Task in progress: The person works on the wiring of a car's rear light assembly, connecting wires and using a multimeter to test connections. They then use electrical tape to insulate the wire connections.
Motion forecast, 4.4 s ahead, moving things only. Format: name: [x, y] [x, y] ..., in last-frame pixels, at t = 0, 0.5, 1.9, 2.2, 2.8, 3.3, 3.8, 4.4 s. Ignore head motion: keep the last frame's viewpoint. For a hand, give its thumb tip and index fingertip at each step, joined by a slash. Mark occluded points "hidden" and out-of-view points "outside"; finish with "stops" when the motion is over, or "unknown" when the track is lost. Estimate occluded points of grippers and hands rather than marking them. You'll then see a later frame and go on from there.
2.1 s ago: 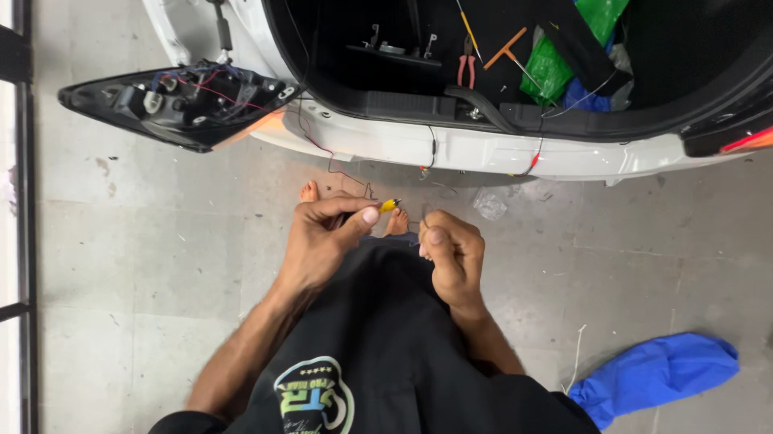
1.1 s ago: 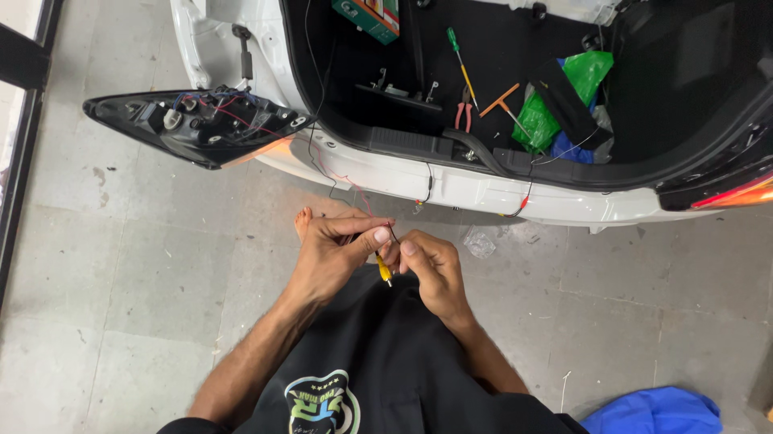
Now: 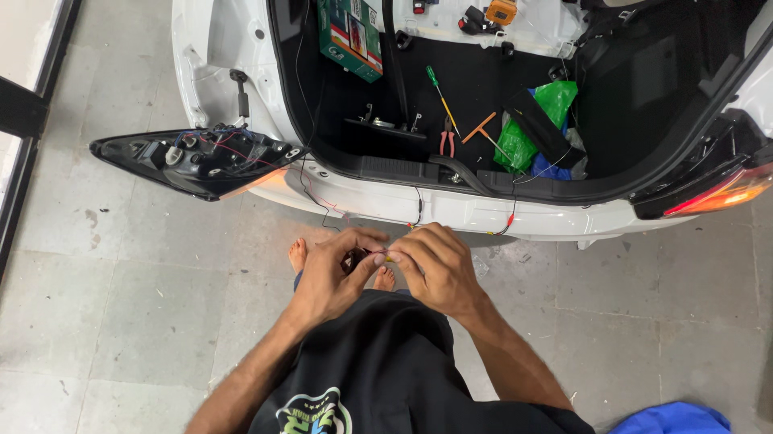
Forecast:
thin wire bunch with yellow RCA plug and black plug: [388, 258] [382, 262] [383, 238] [381, 261] [380, 261] [385, 251] [393, 239] [409, 229]
roll of black electrical tape: [351, 259] [346, 270] hidden hidden hidden [351, 264] [343, 257] [336, 249]
left hand: [382, 258]/[379, 251] [369, 256]/[366, 257] [367, 248]/[367, 250] [369, 254]/[374, 253] [371, 252]/[375, 251] [375, 253]/[377, 248] [366, 235]/[363, 237] [371, 251]/[373, 236]
right hand: [392, 253]/[397, 249] [392, 257]/[389, 245] [398, 255]/[400, 241] [385, 263]/[382, 259] [390, 249]/[388, 266] [397, 253]/[401, 250] [381, 246]/[375, 231] [426, 220]/[420, 214]

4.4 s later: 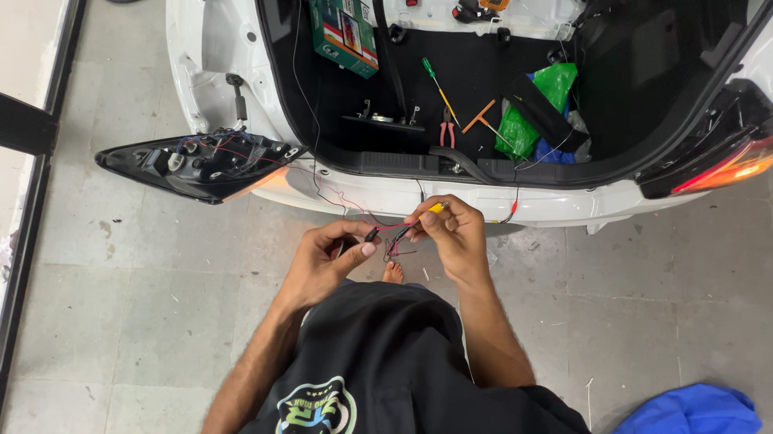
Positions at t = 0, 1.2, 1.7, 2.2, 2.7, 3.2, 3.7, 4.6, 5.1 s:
thin wire bunch with yellow RCA plug and black plug: [408, 225] [353, 281] [345, 280] [357, 245] [373, 230] [377, 228] [378, 218] [390, 212] [390, 213]
black split cable with red and yellow sockets: [422, 195] [422, 195] [438, 193] [419, 183] [430, 160] [429, 155] [433, 163] [444, 159] [443, 160]
roll of black electrical tape: [337, 250] hidden hidden hidden hidden hidden [375, 222] hidden hidden
left hand: [372, 250]/[374, 235] [348, 245]/[353, 252] [342, 250]/[343, 256] [365, 221]/[359, 225] [383, 210]/[377, 214] [386, 207]/[382, 210] [390, 234]/[383, 205] [397, 219]/[384, 224] [393, 218]/[383, 221]
right hand: [425, 215]/[419, 210] [420, 238]/[423, 231] [411, 205]/[414, 210] [406, 217]/[400, 222] [403, 205]/[404, 205] [399, 199]/[403, 202] [399, 199]/[402, 201] [408, 193]/[411, 196] [411, 192]/[413, 196]

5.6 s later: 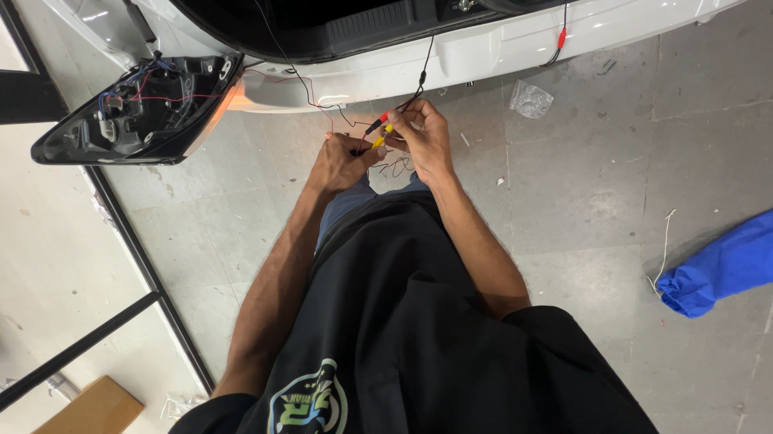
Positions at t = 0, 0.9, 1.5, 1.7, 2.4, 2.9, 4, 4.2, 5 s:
thin wire bunch with yellow RCA plug and black plug: [378, 142] [383, 135] [389, 127] [375, 109] [358, 103] [361, 97] [396, 105] [383, 107] [385, 115]
black split cable with red and yellow sockets: [390, 119] [393, 112] [400, 110] [352, 89] stops
roll of black electrical tape: hidden hidden [356, 175] [356, 163] [386, 144] [387, 138] [394, 142] [383, 136] [476, 130]
left hand: [382, 153]/[374, 157] [393, 147]/[384, 153] [369, 150]/[378, 145] [351, 129]/[372, 128] [362, 143]/[350, 114] [386, 164]/[375, 111] [394, 164]/[395, 118] [395, 160]/[385, 114] [369, 145]/[365, 120]
right hand: [392, 112]/[399, 112] [389, 113]/[394, 111] [404, 130]/[409, 128] [368, 183]/[377, 168] [397, 155]/[403, 118] [404, 147]/[396, 123] [404, 145]/[410, 147] [409, 162]/[414, 159] [464, 117]/[467, 115]

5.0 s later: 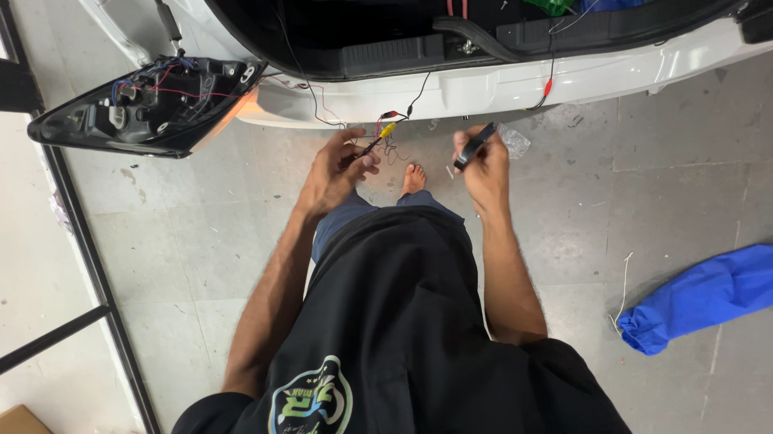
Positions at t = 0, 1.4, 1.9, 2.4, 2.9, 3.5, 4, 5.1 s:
thin wire bunch with yellow RCA plug and black plug: [384, 133] [386, 159] [366, 157] [350, 157] [353, 153] [357, 149] stops
black split cable with red and yellow sockets: [399, 117] [401, 148] [387, 147] [368, 136] [376, 144] [382, 143] [392, 147] [383, 143]
roll of black electrical tape: [469, 151] [414, 155] [426, 152] [401, 186] [374, 172] [367, 162] [373, 162] [374, 128]
left hand: [369, 159]/[365, 137] [377, 160]/[381, 157] [353, 162]/[354, 153] [344, 163]/[341, 164] [352, 164]/[346, 156] [356, 155]/[346, 145] [359, 152]/[358, 143] [360, 153]/[357, 142]
right hand: [457, 139]/[460, 137] [404, 159]/[389, 146] [425, 151]/[421, 142] [395, 186]/[399, 181] [376, 169]/[372, 173] [369, 158]/[364, 161] [366, 156]/[364, 157] [358, 123]/[370, 121]

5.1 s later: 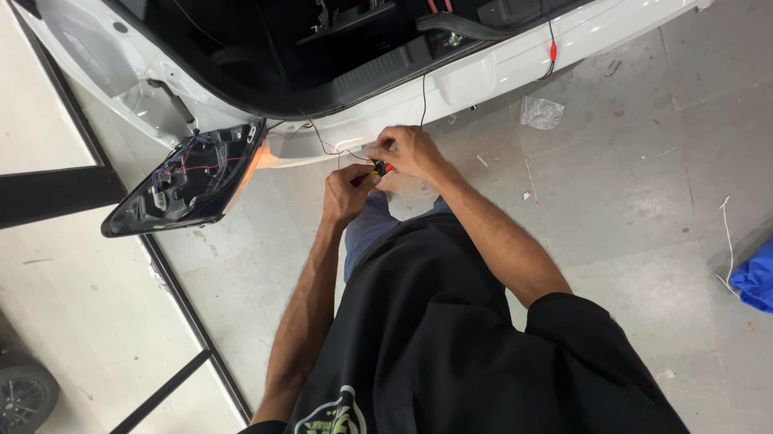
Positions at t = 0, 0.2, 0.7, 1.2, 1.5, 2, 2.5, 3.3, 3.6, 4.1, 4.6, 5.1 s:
thin wire bunch with yellow RCA plug and black plug: [376, 171] [373, 170] [367, 169] [373, 171] [376, 175] [375, 170] [380, 168] [371, 176] [371, 176] [366, 170] [377, 176] [373, 152]
black split cable with red and yellow sockets: [389, 166] [386, 159] [381, 151] [390, 162] [401, 154] [393, 161] [392, 142] [371, 147] [375, 144] [371, 138] [386, 148] [378, 133]
roll of black electrical tape: [384, 148] [371, 155] [368, 153] [381, 189] [372, 149] [389, 140] [399, 168] [394, 178] [389, 170] [385, 169] [390, 170] [399, 161]
left hand: [376, 176]/[372, 166] [372, 172]/[374, 171] [367, 170]/[372, 173] [368, 171]/[368, 164] [378, 176]/[378, 166] [378, 173]/[374, 153] [380, 160]/[378, 151] [380, 161]/[382, 161] [375, 155]/[381, 166] [369, 142]/[378, 152] [380, 158]/[388, 157] [378, 149]/[376, 143]
right hand: [367, 149]/[380, 142] [384, 149]/[395, 147] [380, 169]/[375, 165] [381, 205]/[380, 193] [375, 162]/[373, 147] [379, 146]/[381, 143] [386, 179]/[393, 171] [390, 189]/[400, 180] [393, 178]/[393, 165] [391, 178]/[389, 166] [394, 170]/[396, 170] [370, 143]/[387, 166]

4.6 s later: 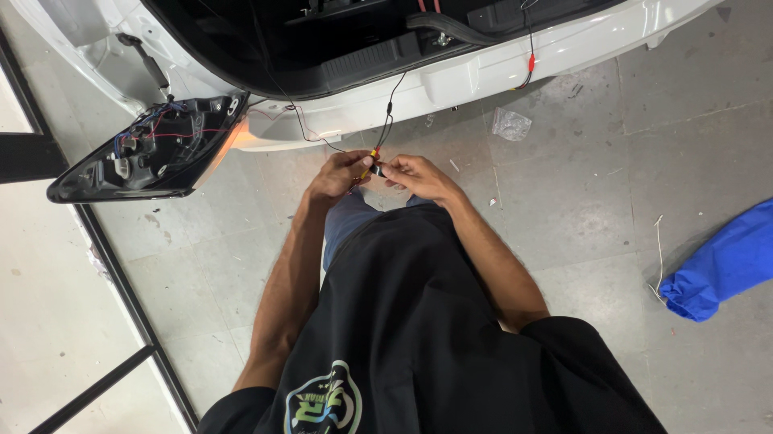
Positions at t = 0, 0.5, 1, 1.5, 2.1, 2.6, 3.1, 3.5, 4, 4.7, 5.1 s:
thin wire bunch with yellow RCA plug and black plug: [365, 175] [360, 152] [366, 161] [374, 171] [381, 155] [386, 156] [379, 169] [375, 165] [357, 168] [357, 158] [362, 162]
black split cable with red and yellow sockets: [377, 148] [367, 133] [376, 145] [386, 159] [404, 135] [406, 134] [395, 145] [391, 144] [367, 151] [367, 142] [375, 144]
roll of black electrical tape: [379, 170] [389, 162] [399, 154] [409, 145] [422, 127] [428, 126] [415, 135] [413, 134] [411, 169] [365, 181] [355, 170]
left hand: [370, 157]/[377, 157] [366, 148]/[363, 143] [348, 135]/[338, 128] [385, 173]/[381, 165] [368, 191]/[365, 171] [352, 178]/[366, 174] [368, 169]/[380, 178] [365, 181]/[370, 172] [346, 187]/[345, 179] [344, 176]/[345, 171] [346, 177]/[345, 161]
right hand: [385, 170]/[384, 171] [360, 142]/[373, 166] [384, 171]/[393, 176] [380, 145]/[401, 145] [396, 133]/[410, 126] [406, 131]/[418, 124] [393, 144]/[404, 133] [391, 142]/[401, 132] [401, 164]/[411, 160] [368, 189]/[368, 191] [361, 183]/[358, 179]

